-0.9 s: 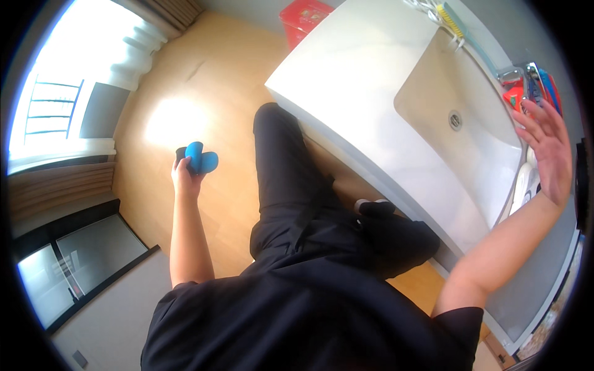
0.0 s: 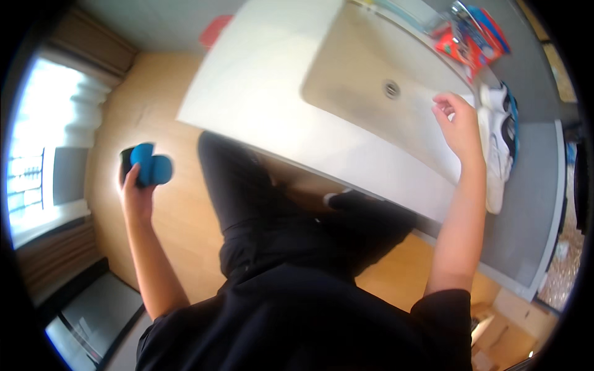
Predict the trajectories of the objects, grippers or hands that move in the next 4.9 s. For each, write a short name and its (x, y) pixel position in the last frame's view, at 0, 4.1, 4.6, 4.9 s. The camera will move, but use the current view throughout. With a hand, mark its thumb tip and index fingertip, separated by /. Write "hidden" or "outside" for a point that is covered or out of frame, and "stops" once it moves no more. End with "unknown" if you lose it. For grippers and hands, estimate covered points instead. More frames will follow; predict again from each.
blue and black insoles: (147, 166) (160, 204) (147, 175) (158, 200)
left hand: (137, 165)/(134, 151) (152, 201)/(147, 197) (138, 175)/(132, 167) (149, 201)/(145, 195)
right hand: (439, 110)/(441, 104) (506, 126)/(502, 118) (424, 103)/(426, 98) (471, 78)/(466, 77)

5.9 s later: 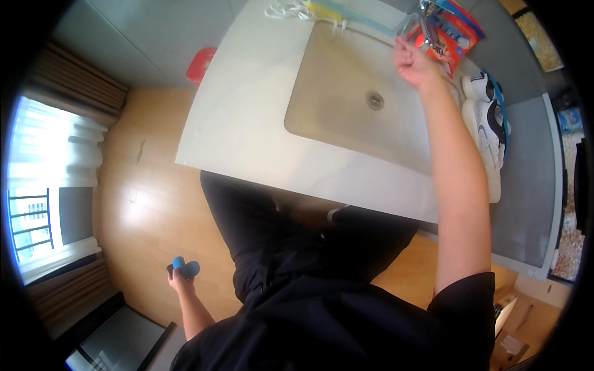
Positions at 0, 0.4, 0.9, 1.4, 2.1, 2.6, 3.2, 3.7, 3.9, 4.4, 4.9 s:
blue and black insoles: (184, 269) (189, 274) (190, 273) (184, 281) (191, 282) (194, 286) (190, 280) (192, 288) (188, 286) stops
left hand: (175, 267)/(172, 267) (181, 273)/(177, 272) (182, 273)/(178, 273) (177, 279)/(171, 280) (184, 282)/(179, 284) (186, 285)/(182, 286) (182, 279)/(179, 280) (184, 287)/(181, 288) (180, 285)/(178, 286) stops
right hand: (401, 39)/(397, 42) (408, 39)/(409, 52) (396, 62)/(388, 67) (384, 94)/(387, 89) (248, 148)/(234, 111) (201, 197)/(175, 155) (242, 72)/(242, 39) (401, 71)/(389, 71) (394, 55)/(387, 51) (410, 53)/(410, 66) (397, 49)/(400, 58)

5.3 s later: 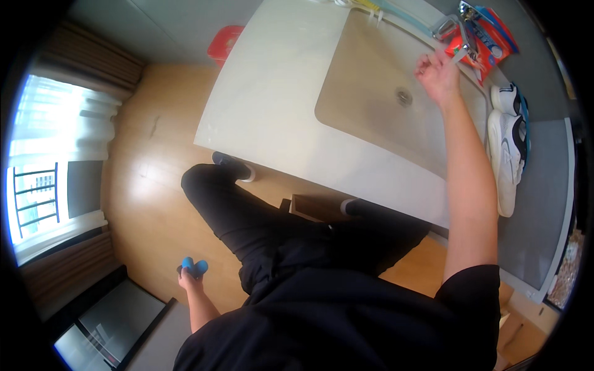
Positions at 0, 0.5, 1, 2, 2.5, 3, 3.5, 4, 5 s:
right hand: (438, 50)/(438, 64) (419, 53)/(423, 64) (429, 56)/(428, 63) (230, 42)/(251, 9) (372, 75)/(384, 75) (435, 49)/(434, 50) (442, 56)/(439, 62) (429, 50)/(426, 58) (418, 69)/(424, 76)

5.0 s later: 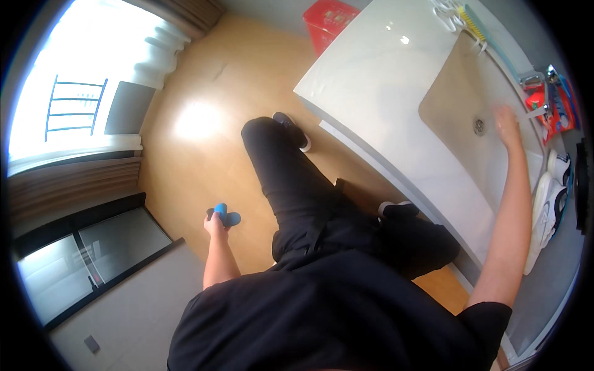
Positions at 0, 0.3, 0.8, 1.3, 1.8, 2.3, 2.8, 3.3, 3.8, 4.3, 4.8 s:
right hand: (496, 106)/(499, 115) (505, 103)/(503, 109) (495, 116)/(493, 118) (430, 100)/(427, 85) (333, 141)/(318, 91) (326, 138)/(308, 88) (389, 45)/(388, 12) (338, 145)/(320, 94) (350, 28)/outside (494, 125)/(484, 131) (508, 93)/(507, 101)

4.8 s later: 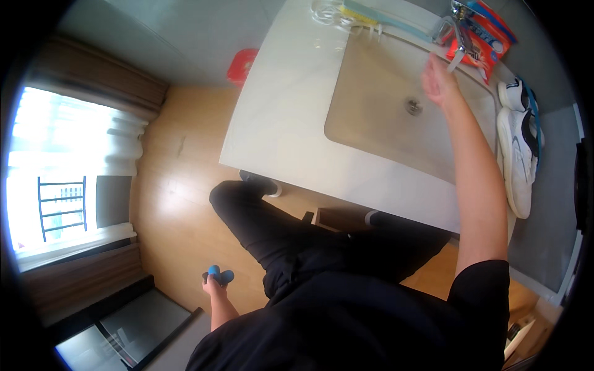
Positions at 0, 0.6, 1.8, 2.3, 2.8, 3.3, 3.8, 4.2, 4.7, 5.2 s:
blue and black insoles: (219, 275) (219, 275) (223, 277) (223, 272) (224, 270) (227, 276) (227, 271) stops
left hand: (210, 273)/(206, 274) (211, 273)/(206, 274) (216, 275)/(211, 276) (215, 270)/(211, 272) (216, 268)/(212, 269) (220, 274)/(215, 275) (220, 270)/(214, 272) stops
right hand: (430, 58)/(431, 67) (450, 55)/(446, 60) (454, 62)/(450, 60) (443, 59)/(438, 71) (377, 63)/(384, 61) (417, 80)/(427, 77) (397, 70)/(408, 70) (397, 94)/(394, 77) (212, 163)/(204, 122) (217, 172)/(205, 131)

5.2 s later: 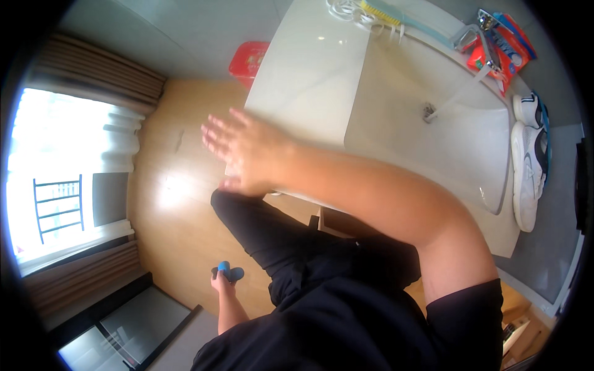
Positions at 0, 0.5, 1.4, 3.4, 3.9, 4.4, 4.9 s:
blue and black insoles: (227, 272) (229, 275) (221, 283) (221, 281) (222, 278) (221, 272) (226, 271)
left hand: (221, 270)/(216, 271) (221, 272)/(216, 272) (214, 280)/(209, 280) (212, 279)/(208, 279) (214, 277)/(211, 276) (213, 270)/(209, 269) (218, 269)/(213, 269)
right hand: (222, 181)/(208, 136) (296, 54)/(319, 23) (343, 169)/(333, 126) (446, 87)/(446, 92) (431, 110)/(433, 106) (471, 134)/(474, 128) (480, 122)/(481, 116)

